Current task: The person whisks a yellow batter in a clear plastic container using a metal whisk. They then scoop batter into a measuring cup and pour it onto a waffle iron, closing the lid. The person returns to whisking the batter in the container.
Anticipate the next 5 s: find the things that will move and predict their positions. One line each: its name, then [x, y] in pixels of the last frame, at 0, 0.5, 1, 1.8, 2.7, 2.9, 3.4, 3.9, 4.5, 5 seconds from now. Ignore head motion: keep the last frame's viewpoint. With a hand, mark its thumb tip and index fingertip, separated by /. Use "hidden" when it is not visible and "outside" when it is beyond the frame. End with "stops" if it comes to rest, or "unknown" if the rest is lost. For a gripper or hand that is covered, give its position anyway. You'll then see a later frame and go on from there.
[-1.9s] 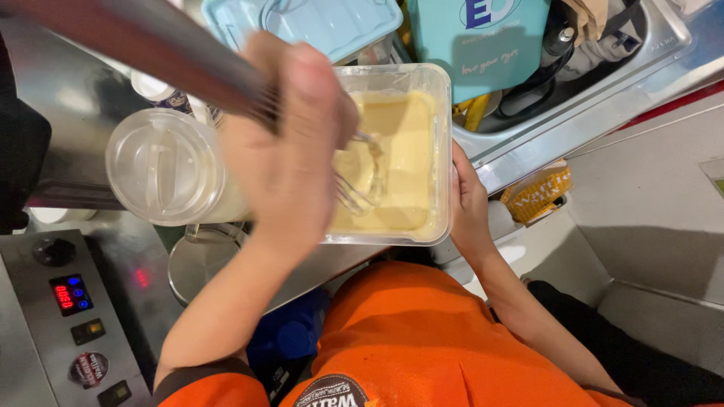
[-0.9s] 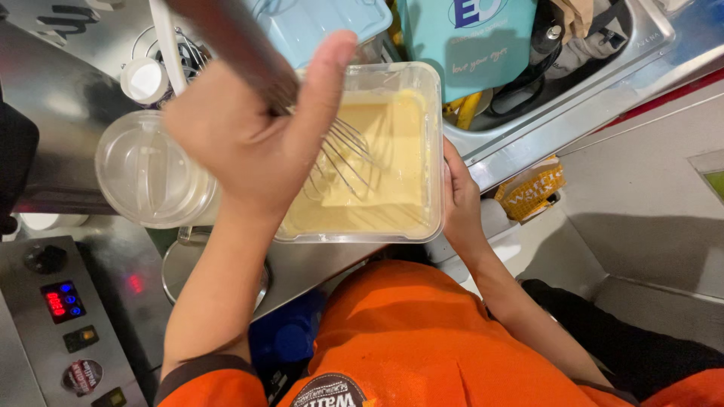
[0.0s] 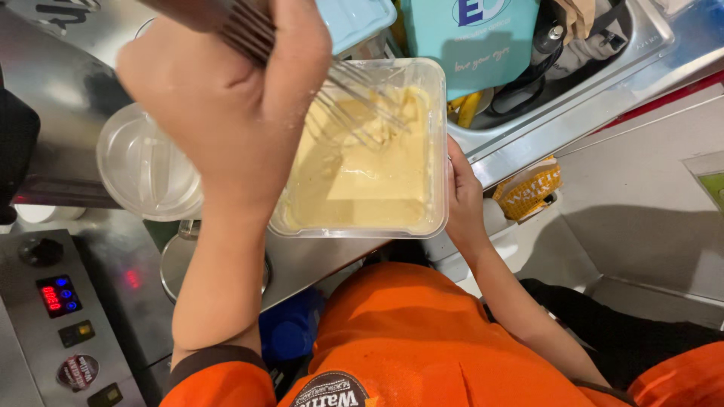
metal whisk: [249, 34] [352, 98] [361, 125] [287, 85] [302, 72] [297, 80] [282, 60] [305, 56] [254, 112] [362, 52]
clear square batter container: [360, 149] [360, 152] [365, 154] [359, 147] [362, 146] [365, 145] [363, 137] [368, 123] stops
left hand: [306, 23]/[294, 58] [393, 73]/[377, 78] [399, 105]/[375, 120] [318, 46]/[301, 79] [333, 44]/[327, 93] [325, 53]/[316, 99] [318, 24]/[303, 66] [336, 13]/[332, 59] [271, 74]/[268, 119] [391, 21]/[379, 56]
right hand: [443, 162]/[438, 134] [438, 161]/[433, 131] [440, 159]/[435, 130] [440, 156]/[436, 128] [443, 155]/[438, 127] [444, 152]/[439, 125] [439, 127]/[432, 105] [435, 105]/[433, 81] [441, 98]/[437, 79] [442, 101]/[437, 83]

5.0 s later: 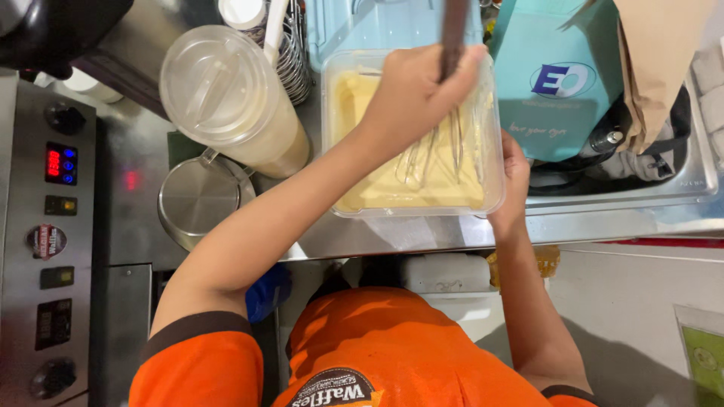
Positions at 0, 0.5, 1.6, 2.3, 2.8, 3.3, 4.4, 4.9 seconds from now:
metal whisk: [449, 74] [516, 162] [206, 224] [206, 224] [206, 224] hidden hidden hidden
clear square batter container: [412, 138] [369, 128] stops
clear measuring pitcher: [243, 111] [243, 111] [243, 111] [243, 111] [235, 118] [186, 194] outside outside
white plastic ladle: [275, 28] [275, 28] [275, 28] [275, 28] [275, 28] [214, 141] [70, 405] [84, 397]
left hand: [477, 58]/[450, 83] [504, 178]/[467, 80] outside outside [210, 173]/[198, 194] [160, 286]/[130, 318] outside outside
right hand: [480, 148]/[482, 130] [611, 120]/[597, 92] [473, 217]/[477, 192] [354, 231]/[353, 217] [273, 207]/[263, 180] [208, 212]/[185, 179] [46, 386]/outside [48, 363]/[38, 355]

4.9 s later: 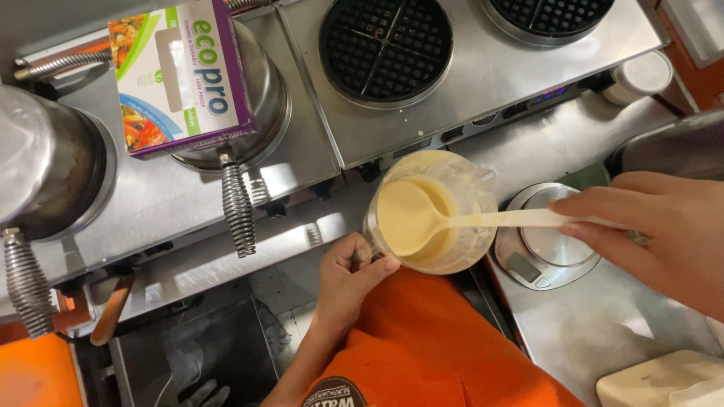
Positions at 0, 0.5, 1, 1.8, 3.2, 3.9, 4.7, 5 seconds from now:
clear measuring pitcher: [433, 213] [420, 196] [417, 192] [415, 197] [391, 220] stops
white plastic ladle: [481, 220] [498, 204] [508, 195] [508, 117] [449, 29] [459, 31] [429, 90] [447, 34]
left hand: [391, 262]/[361, 269] [382, 250]/[355, 260] [379, 250]/[351, 260] [377, 250]/[351, 264] [353, 267]/[331, 275] stops
right hand: [564, 227]/[559, 205] [604, 218]/[595, 190] [594, 205]/[587, 181] [549, 118]/[550, 98] [497, 78]/[492, 68] [502, 70]/[505, 57] [495, 112]/[497, 100] [513, 60]/[511, 64]

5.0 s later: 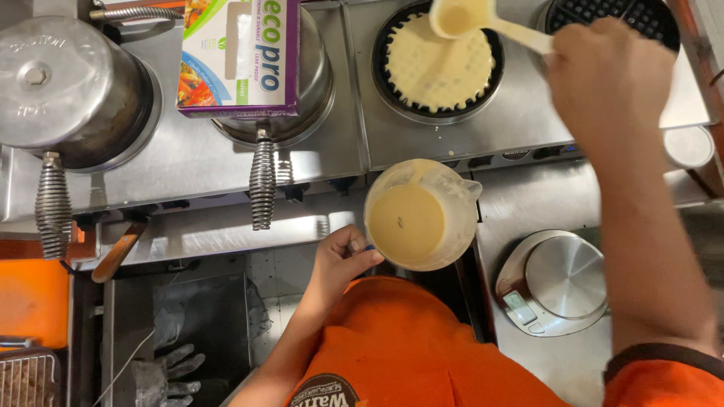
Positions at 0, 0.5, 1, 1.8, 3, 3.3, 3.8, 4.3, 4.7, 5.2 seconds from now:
white plastic ladle: [506, 28] [463, 46] outside [448, 13] [467, 13] [499, 19] [495, 57] [446, 44] [462, 87] [464, 62]
right hand: [573, 63]/[570, 67] [516, 67]/[523, 69] [587, 30]/[585, 46] [520, 29]/[516, 37] [510, 41]/[511, 49] [541, 45]/[551, 56] [541, 92]/[550, 89] [495, 70]/[500, 75] [526, 130]/[522, 115] [521, 104]/[518, 95]

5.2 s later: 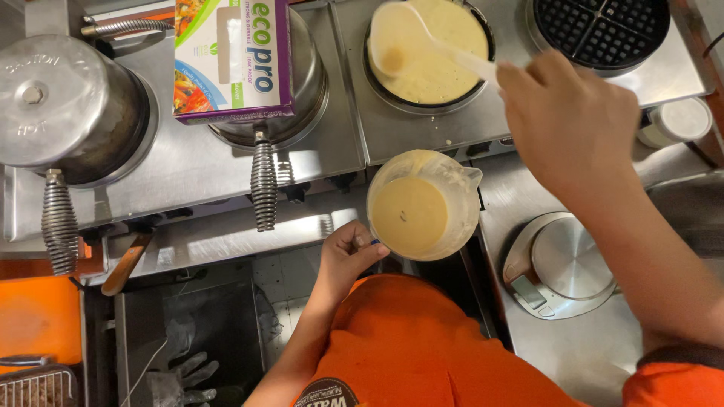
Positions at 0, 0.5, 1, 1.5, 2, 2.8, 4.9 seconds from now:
clear measuring pitcher: [422, 205] [419, 206] [419, 204] [416, 203] [413, 205] [415, 203] [408, 207]
white plastic ladle: [455, 54] [504, 80] [529, 51] [451, 36] [482, 26] [503, 69] [361, 159]
right hand: [516, 91]/[512, 82] [570, 119]/[572, 112] [587, 91]/[590, 83] [504, 66]/[510, 59] [529, 56]/[533, 54] [557, 105]/[559, 92] outside

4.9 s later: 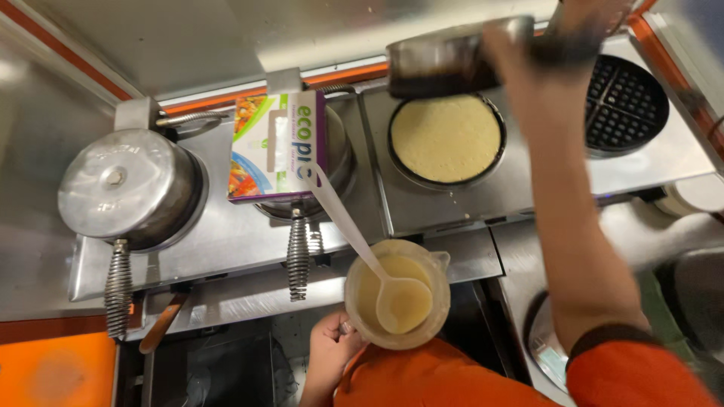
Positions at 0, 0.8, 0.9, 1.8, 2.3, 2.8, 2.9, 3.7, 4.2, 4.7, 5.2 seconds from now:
clear measuring pitcher: [397, 294] [381, 284] [381, 284] [580, 335] [619, 364] [584, 358] [585, 350] outside outside outside outside
white plastic ladle: [356, 240] [344, 242] [344, 243] [599, 243] [671, 268] [647, 266] [651, 259] outside outside outside outside
round steel waffle iron lid with black handle: [458, 57] [450, 84] [450, 84] [450, 84] [450, 84] [450, 84] [450, 84] hidden hidden hidden hidden
silver digital kitchen scale: [549, 339] [549, 339] [549, 339] [704, 298] [706, 302] outside outside [689, 171] stops
left hand: [363, 335]/[354, 336] [368, 331]/[365, 311] [371, 331]/[366, 310] [525, 352]/[525, 327] [561, 373]/[560, 347] [521, 359]/[522, 339] [521, 350]/[520, 334] [665, 352]/[646, 340] outside outside outside
right hand: [467, 91]/[591, 9] [573, 189]/[633, 165] [580, 171]/[638, 147] outside outside outside outside outside unknown

